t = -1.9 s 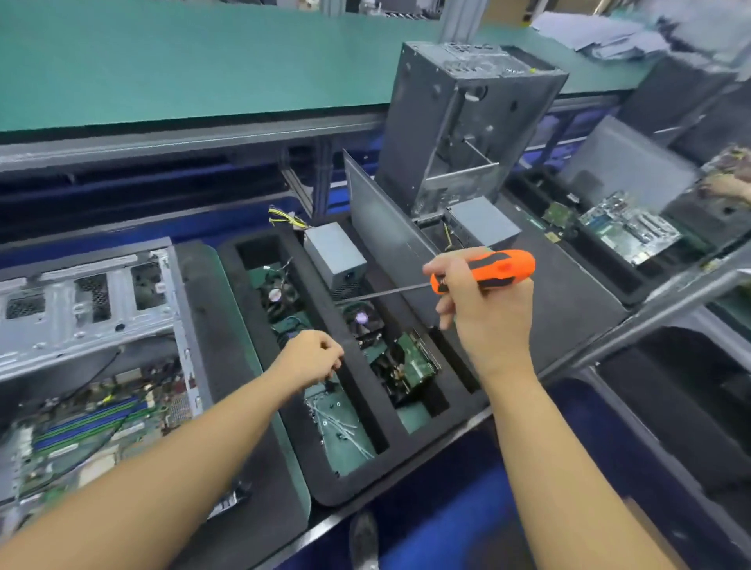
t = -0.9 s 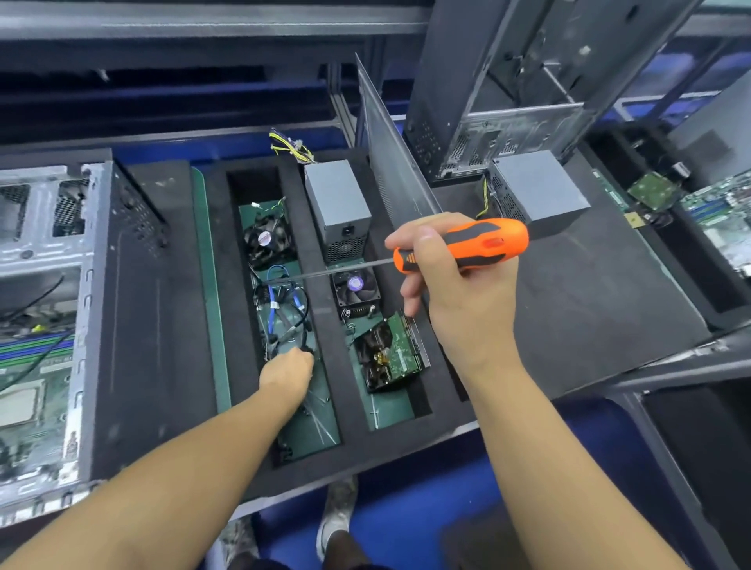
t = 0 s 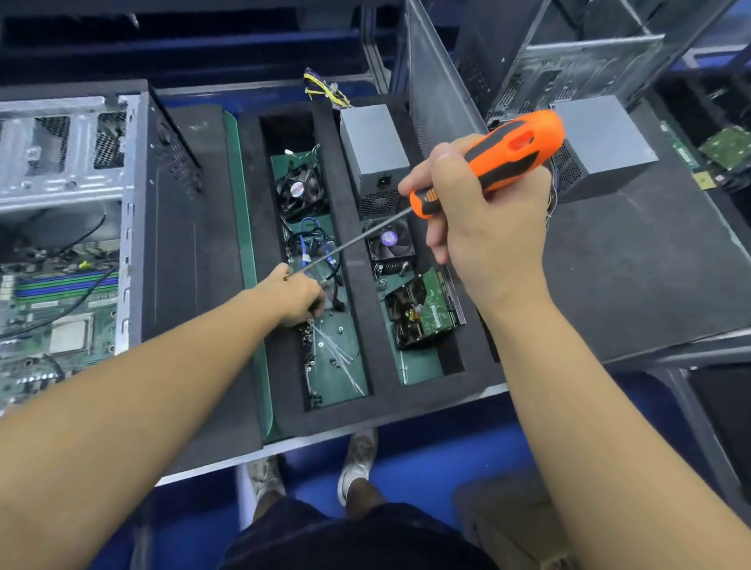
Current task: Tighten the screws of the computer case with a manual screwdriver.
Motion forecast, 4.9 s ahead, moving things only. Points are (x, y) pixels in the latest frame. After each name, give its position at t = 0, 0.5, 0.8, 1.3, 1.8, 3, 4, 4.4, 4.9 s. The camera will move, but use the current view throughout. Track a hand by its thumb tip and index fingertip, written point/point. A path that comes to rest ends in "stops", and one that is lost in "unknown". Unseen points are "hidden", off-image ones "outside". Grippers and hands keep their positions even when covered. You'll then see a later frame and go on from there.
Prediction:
orange and black screwdriver: (425, 203) (393, 250) (404, 256) (417, 253) (438, 105) (408, 202) (257, 4) hidden hidden
left hand: (309, 308)/(312, 314) (310, 329)/(309, 325) (307, 324)/(318, 331) (312, 333)/(317, 335) (308, 319)/(309, 318) (314, 326)/(331, 325) (287, 262)/(297, 257) outside outside
right hand: (438, 154)/(418, 193) (390, 208)/(401, 242) (404, 214)/(408, 248) (417, 208)/(414, 245) (443, 19)/(420, 93) (410, 142)/(419, 194) outside/(295, 10) unknown

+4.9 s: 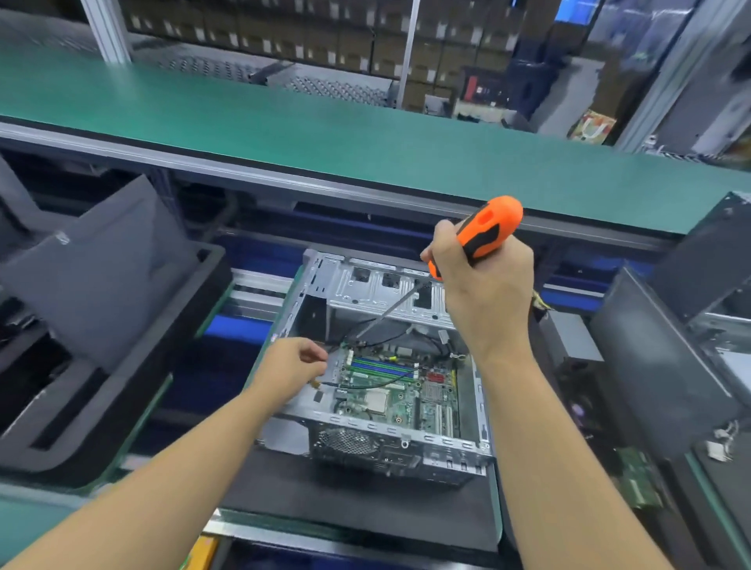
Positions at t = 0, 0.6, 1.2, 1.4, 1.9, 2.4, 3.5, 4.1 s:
orange and black screwdriver: (435, 269) (450, 250) (425, 258) (426, 254) (426, 260) (421, 266) (429, 270) (435, 271)
left hand: (323, 368)/(326, 363) (339, 341)/(339, 338) (341, 344)/(337, 334) (345, 346)/(346, 345) (379, 359)/(382, 356) (337, 345)/(339, 339) (345, 344)/(345, 346) (349, 345)/(343, 348)
right hand: (446, 223)/(447, 261) (458, 213)/(455, 250) (427, 228)/(429, 258) (429, 225)/(428, 255) (428, 230)/(429, 259) (424, 236)/(422, 263) (431, 241)/(430, 270) (437, 242)/(434, 269)

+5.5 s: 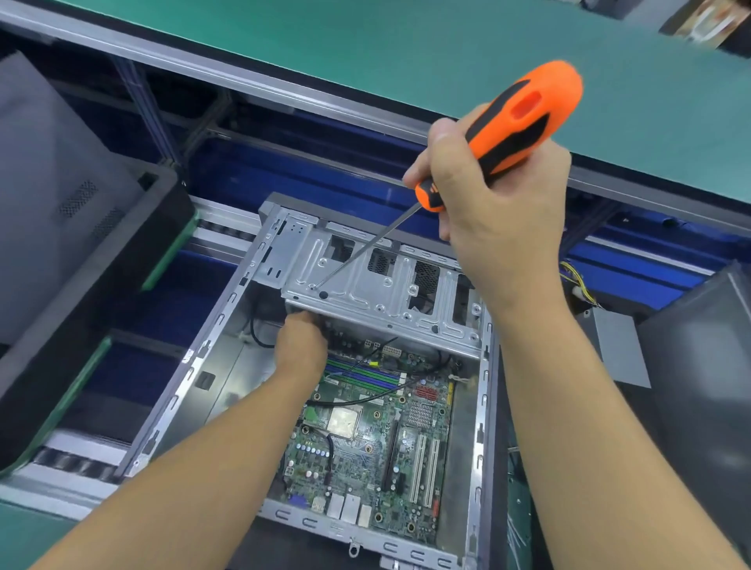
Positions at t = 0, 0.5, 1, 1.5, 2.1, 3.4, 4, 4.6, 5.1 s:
orange and black screwdriver: (429, 196) (346, 226) (325, 212) (315, 218) (326, 224) (323, 219) (321, 242) stops
left hand: (307, 341)/(319, 339) (319, 344)/(314, 338) (316, 343)/(314, 340) (315, 342)/(314, 339) (319, 342)/(314, 339) (310, 341)/(314, 341) (314, 340)/(312, 340) (322, 339)/(312, 343) (293, 357)/(296, 364)
right hand: (442, 135)/(428, 192) (329, 179)/(360, 215) (298, 197)/(337, 216) (290, 206)/(328, 219) (294, 207)/(334, 226) (283, 213)/(324, 202) (294, 195)/(304, 182) (276, 175)/(308, 183) (296, 162)/(323, 173)

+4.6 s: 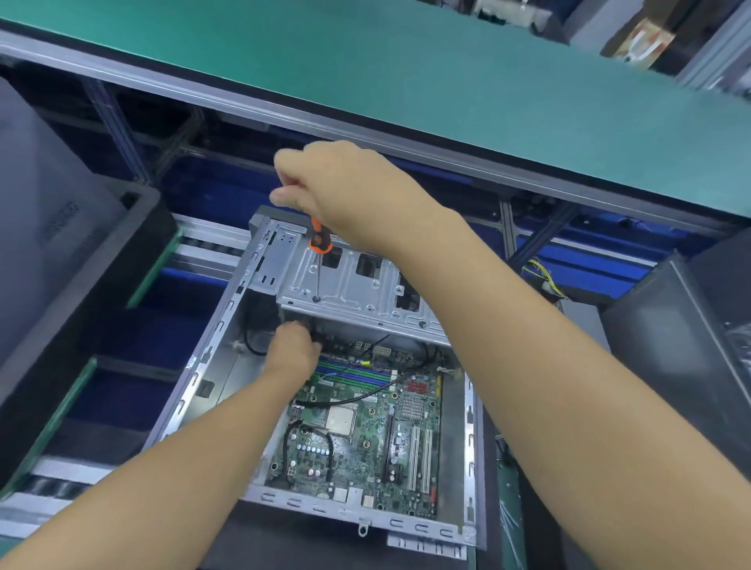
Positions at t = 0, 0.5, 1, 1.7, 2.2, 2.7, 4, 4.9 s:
left hand: (315, 343)/(305, 347) (288, 362)/(290, 369) (299, 355)/(304, 342) (300, 354)/(308, 342) (309, 349)/(306, 338) (308, 346)/(305, 343) (316, 353)/(308, 341) (314, 352)/(305, 338)
right hand: (278, 187)/(306, 193) (295, 175)/(319, 184) (307, 190)/(319, 188) (315, 186)/(322, 189) (298, 180)/(320, 182) (288, 194)/(316, 183) (302, 187)/(312, 187) (295, 208)/(315, 190)

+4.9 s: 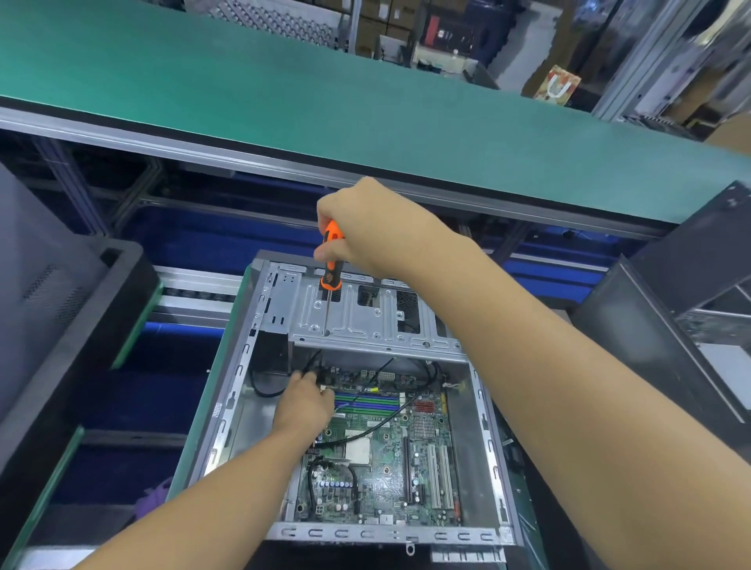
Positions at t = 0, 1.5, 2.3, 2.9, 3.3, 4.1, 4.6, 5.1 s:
orange and black screwdriver: (331, 282) (327, 283) (337, 282) (330, 283) (329, 283) (336, 276) (374, 292) (613, 313)
right hand: (317, 251)/(330, 234) (319, 249)/(320, 241) (318, 257)/(339, 240) (317, 253)/(324, 241) (314, 250)/(332, 239) (313, 248)/(328, 232) (345, 240)/(365, 222) (569, 206)/(605, 218)

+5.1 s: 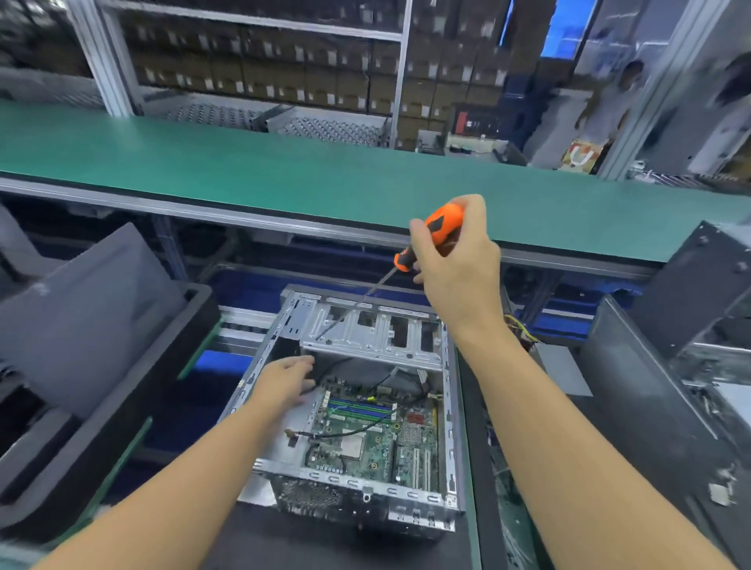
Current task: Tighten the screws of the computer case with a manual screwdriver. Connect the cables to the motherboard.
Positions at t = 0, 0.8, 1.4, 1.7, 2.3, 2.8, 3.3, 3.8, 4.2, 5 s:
orange and black screwdriver: (404, 261) (314, 433) (95, 515) outside outside outside outside hidden hidden hidden
left hand: (306, 364)/(312, 359) (322, 357)/(334, 360) (141, 447)/(158, 448) outside outside outside outside (224, 407)/(247, 394) (298, 421)/(311, 413) (314, 426)/(316, 425)
right hand: (420, 221)/(441, 226) (326, 441)/(320, 431) (135, 515)/(113, 512) outside outside outside outside (257, 422)/(243, 419) (360, 425)/(360, 442) (381, 422)/(382, 431)

